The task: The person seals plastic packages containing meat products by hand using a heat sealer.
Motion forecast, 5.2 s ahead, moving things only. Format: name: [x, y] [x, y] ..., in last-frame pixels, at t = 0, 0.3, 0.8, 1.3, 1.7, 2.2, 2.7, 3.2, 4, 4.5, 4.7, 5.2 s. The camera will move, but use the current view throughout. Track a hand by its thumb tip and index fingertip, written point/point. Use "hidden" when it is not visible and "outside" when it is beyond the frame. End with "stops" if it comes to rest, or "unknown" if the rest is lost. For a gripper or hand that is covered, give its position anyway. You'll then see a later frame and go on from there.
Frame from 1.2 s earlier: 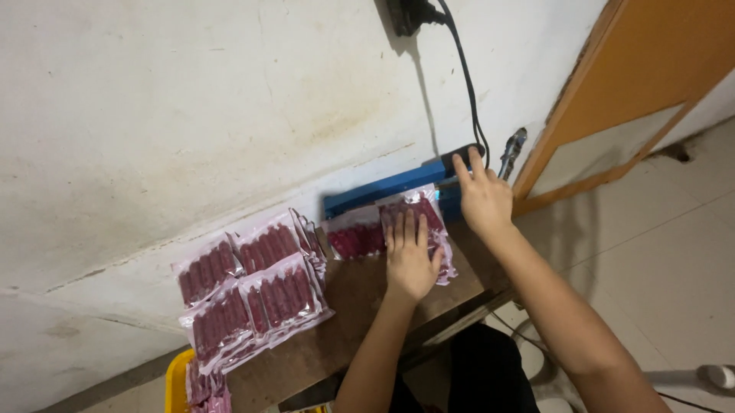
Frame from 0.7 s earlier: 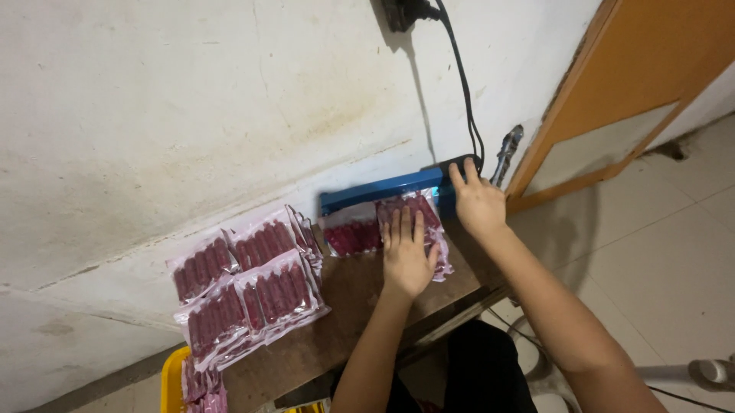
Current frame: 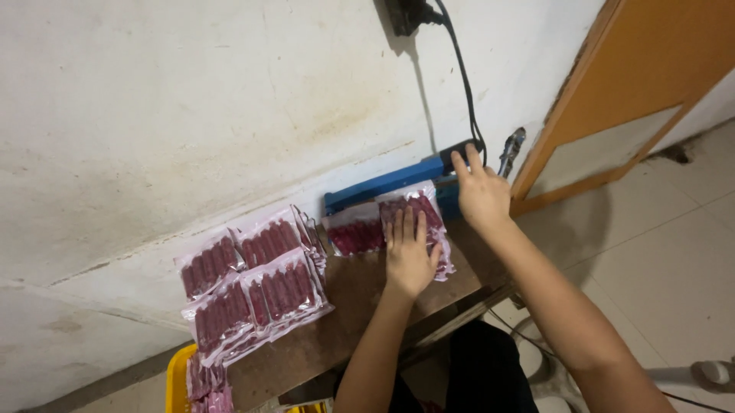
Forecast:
plastic pack of red sausages: [410, 211] [413, 214] [414, 212] [417, 208] [404, 246] [368, 280] [296, 288] [226, 303] [220, 306] stops
plastic pack of red sausages: [354, 233] [354, 233] [354, 233] [354, 233] [354, 233] [354, 233] [354, 240] [359, 230] [333, 232] [401, 247] [422, 246] [410, 208]
left hand: [440, 246]/[422, 212] [440, 243]/[421, 211] [397, 217]/[389, 226] [414, 217]/[400, 212] [386, 259]/[370, 240] [352, 295]/[338, 272] [279, 285]/[277, 282] [201, 287]/[196, 285] [178, 300]/[154, 298] [375, 251]/[372, 248] [390, 239]/[385, 238] [383, 190]/[376, 201]
right hand: [469, 176]/[456, 156] [469, 187]/[457, 169] [470, 186]/[460, 166] [463, 187]/[464, 162] [432, 216]/[430, 212] [380, 265]/[381, 260] [361, 233]/[360, 225] [380, 214]/[386, 202] [346, 215]/[344, 215] [433, 216]/[433, 214] [449, 214]/[450, 213] [430, 181]/[437, 186]

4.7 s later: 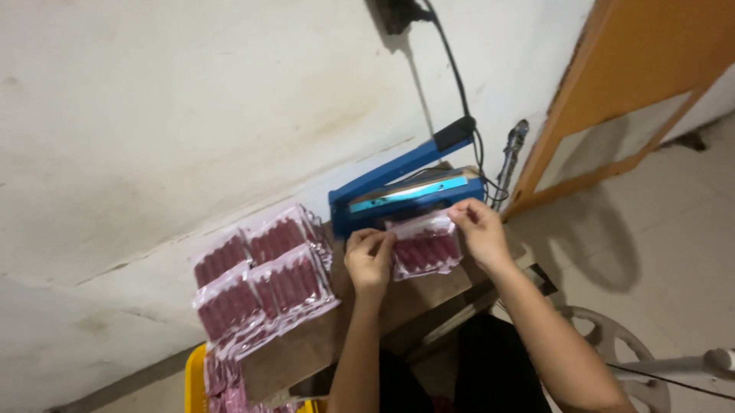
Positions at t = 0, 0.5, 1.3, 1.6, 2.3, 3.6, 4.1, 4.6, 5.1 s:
blue heat sealer lever with black handle: [403, 165] [403, 165] [403, 172] [404, 180] [402, 174] [404, 169] stops
plastic pack of red sausages: [424, 241] [411, 203] [412, 202] [413, 208] [412, 204] [415, 205] [402, 235] [358, 297] [307, 347]
left hand: [391, 235]/[386, 234] [384, 187]/[378, 198] [446, 245]/[424, 207] [447, 245]/[424, 207] [444, 242]/[422, 204] [406, 205]/[396, 212] [392, 245]/[379, 231] [339, 294]/[333, 289] [283, 348]/[284, 344]
right hand: [449, 208]/[450, 207] [431, 177]/[438, 181] [459, 163]/[447, 142] [463, 181]/[449, 162] [466, 175]/[450, 151] [467, 175]/[453, 144] [426, 213]/[428, 202] [359, 270]/[359, 268] [316, 313]/[323, 314]

